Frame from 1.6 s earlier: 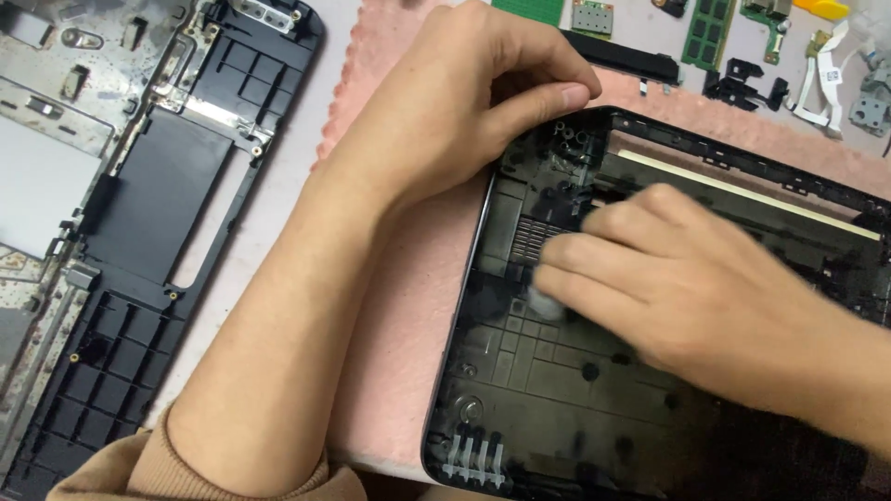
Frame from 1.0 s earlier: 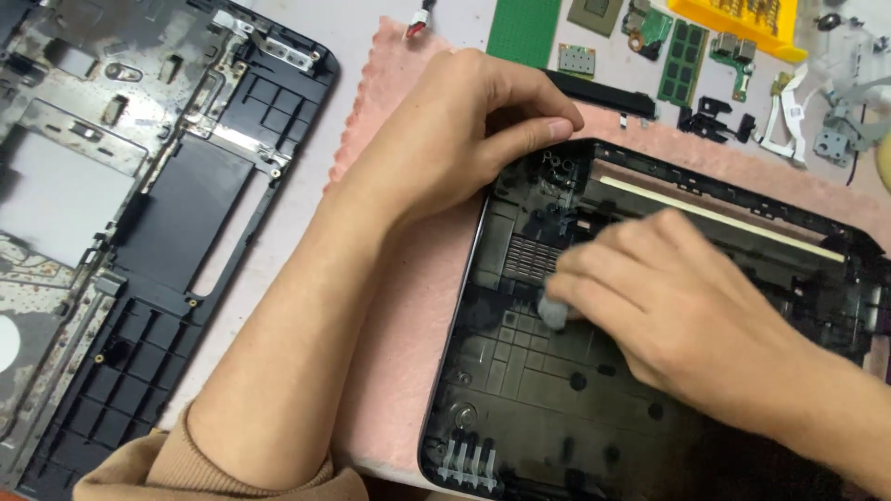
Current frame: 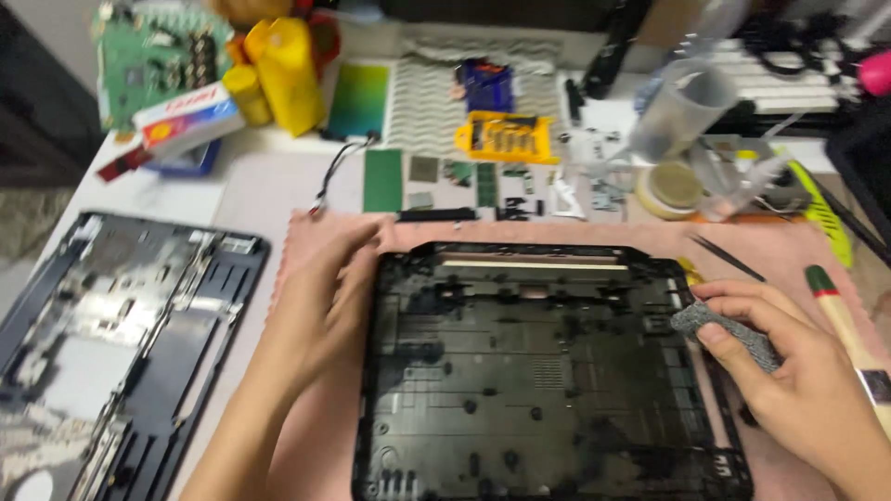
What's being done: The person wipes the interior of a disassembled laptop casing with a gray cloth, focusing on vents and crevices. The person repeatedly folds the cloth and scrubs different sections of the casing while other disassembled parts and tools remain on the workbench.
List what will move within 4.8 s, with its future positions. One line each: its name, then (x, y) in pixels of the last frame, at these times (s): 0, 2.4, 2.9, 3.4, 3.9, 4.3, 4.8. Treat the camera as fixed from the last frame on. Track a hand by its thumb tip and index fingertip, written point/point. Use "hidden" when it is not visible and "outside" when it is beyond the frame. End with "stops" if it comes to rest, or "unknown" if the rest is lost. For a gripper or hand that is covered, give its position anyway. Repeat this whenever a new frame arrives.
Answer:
gray cloth: (724, 333) (601, 312) (391, 347) (388, 350) (392, 346) (408, 342) (425, 356)
left hand: (370, 252)/(388, 225) (335, 337)/(340, 305) (374, 389)/(340, 309) (369, 381)/(341, 304) (376, 385)/(354, 308) (384, 393)/(359, 310) (389, 397)/(363, 308)
right hand: (708, 329)/(706, 328) (594, 329)/(583, 294) (397, 351)/(392, 334) (393, 344)/(387, 335) (397, 348)/(397, 336) (419, 353)/(411, 340) (426, 369)/(435, 362)

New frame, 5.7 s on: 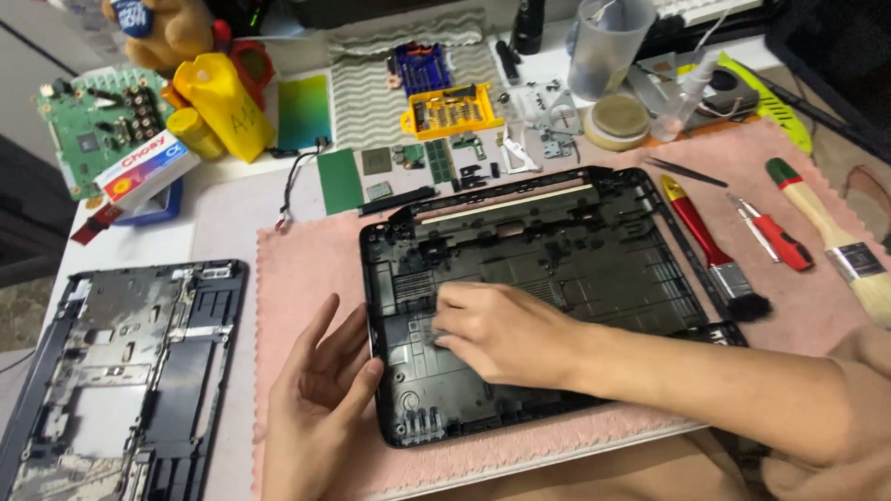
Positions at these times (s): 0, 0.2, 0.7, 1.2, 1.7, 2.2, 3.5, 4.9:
gray cloth: (433, 334) (435, 344) (444, 355) (440, 264) (438, 293) (436, 318) (373, 322) (391, 342)
left hand: (374, 369)/(336, 297) (375, 369)/(338, 298) (375, 370)/(340, 301) (374, 361)/(333, 295) (376, 357)/(332, 298) (373, 354)/(330, 298) (368, 356)/(329, 297) (352, 360)/(303, 295)
right hand: (437, 342)/(445, 343) (437, 354)/(428, 345) (448, 362)/(441, 356) (450, 271)/(438, 251) (386, 309)/(406, 323) (457, 320)/(455, 325) (399, 312)/(395, 328) (395, 341)/(392, 330)

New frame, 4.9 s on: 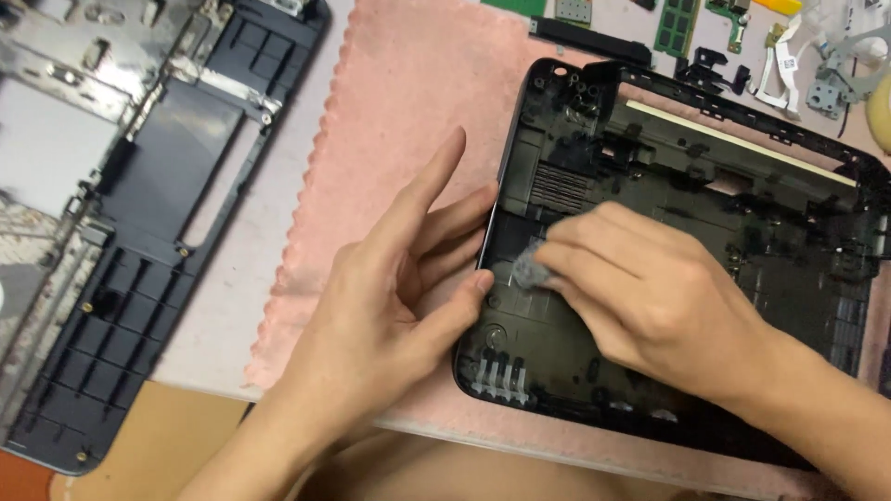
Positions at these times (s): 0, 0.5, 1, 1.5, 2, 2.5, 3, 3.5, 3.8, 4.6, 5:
gray cloth: (530, 269) (578, 263) (575, 282) (569, 329) (559, 293) (537, 291) (522, 342) (511, 303) (508, 298) (786, 445) (749, 462)
left hand: (492, 283)/(458, 135) (482, 283)/(455, 147) (490, 282)/(458, 143) (494, 285)/(467, 143) (493, 285)/(463, 142) (491, 278)/(461, 139) (492, 278)/(463, 136) (499, 279)/(465, 130) (502, 284)/(463, 128) (756, 474)/(724, 367) (702, 464)/(735, 390)
right hand: (540, 273)/(539, 252) (590, 271)/(592, 250) (582, 295)/(585, 274) (585, 338)/(578, 319) (570, 296)/(573, 287) (576, 279)/(537, 268) (558, 341)/(535, 340) (516, 305)/(521, 295) (504, 312)/(535, 327) (706, 451)/(744, 411) (767, 428)/(761, 351)

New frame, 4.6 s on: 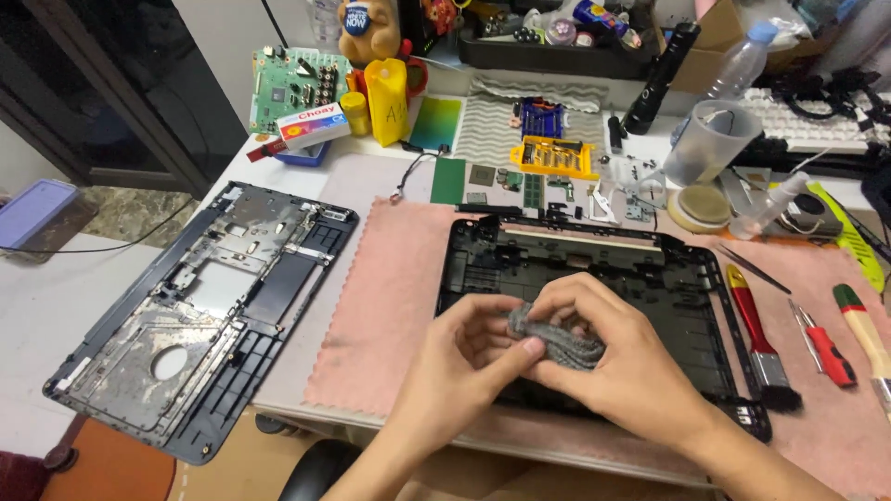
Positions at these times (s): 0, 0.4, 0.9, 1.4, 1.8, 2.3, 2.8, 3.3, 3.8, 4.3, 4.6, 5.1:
gray cloth: (557, 340) (565, 370) (534, 349) (559, 355) (562, 350) (576, 376) (585, 341) (458, 311) (456, 320) (469, 328) (451, 350) (451, 364)
left hand: (537, 349)/(523, 312) (533, 368)/(534, 323) (522, 362)/(530, 334) (544, 362)/(548, 326) (542, 366)/(536, 357) (556, 352)/(555, 336) (441, 335)/(421, 285) (446, 389)/(405, 284) (443, 385)/(408, 289) (442, 385)/(408, 290) (442, 390)/(408, 291) (435, 384)/(408, 291)
right hand: (529, 357)/(531, 325) (572, 351)/(559, 314) (540, 368)/(540, 335) (593, 349)/(581, 321) (591, 344)/(561, 337) (563, 361)/(557, 355) (564, 344)/(563, 333) (445, 320)/(456, 326) (448, 328)/(444, 328) (471, 333)/(460, 328) (458, 357)/(446, 344) (458, 364)/(439, 356)

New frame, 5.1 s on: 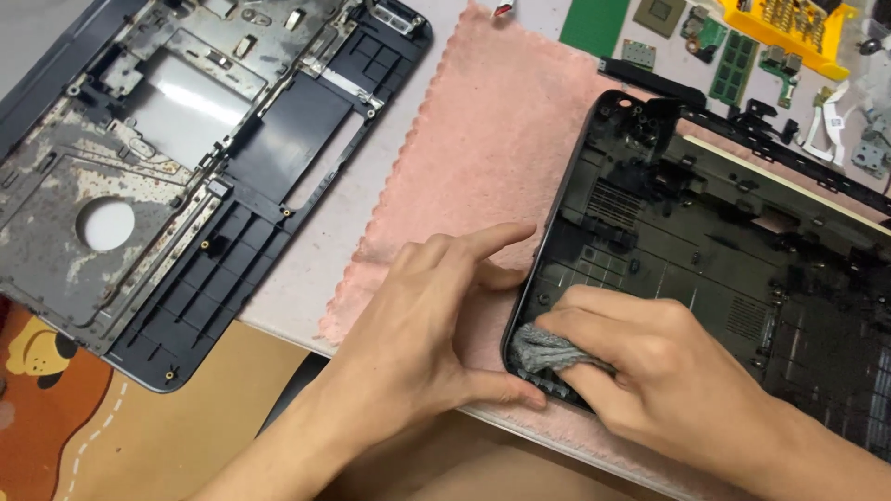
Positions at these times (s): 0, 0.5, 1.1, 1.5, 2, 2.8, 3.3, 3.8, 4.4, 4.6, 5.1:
gray cloth: (551, 351) (541, 370) (554, 374) (565, 376) (590, 376) (533, 350) (754, 283) (585, 396) (610, 414) (591, 394) (597, 363)
right hand: (561, 353)/(533, 332) (537, 376)/(531, 353) (568, 377)/(540, 365) (579, 378)/(551, 365) (601, 382)/(591, 386) (551, 356)/(535, 336) (698, 278)/(708, 256) (618, 394)/(614, 409) (675, 420)/(687, 439) (636, 372)/(639, 389) (620, 378)/(633, 370)

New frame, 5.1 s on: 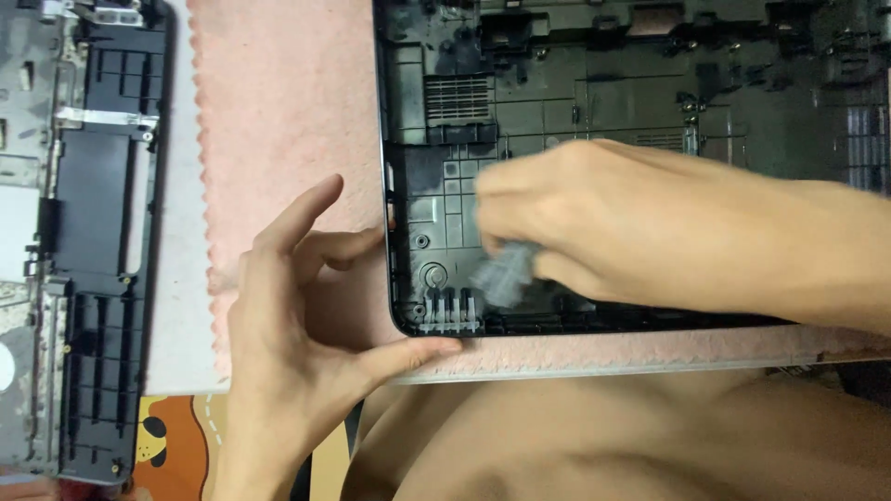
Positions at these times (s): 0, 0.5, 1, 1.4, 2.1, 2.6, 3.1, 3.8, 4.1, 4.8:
gray cloth: (504, 270) (560, 219) (547, 254) (558, 300) (541, 301) (533, 320) (563, 283) (565, 251) (568, 280) (609, 261)
right hand: (537, 273)/(538, 262) (563, 219)/(558, 217) (577, 232)/(546, 228) (603, 305)/(650, 292) (586, 279)/(591, 277) (622, 283)/(602, 308) (587, 303)/(616, 276) (561, 262)/(558, 243) (579, 273)/(555, 265) (637, 252)/(605, 244)

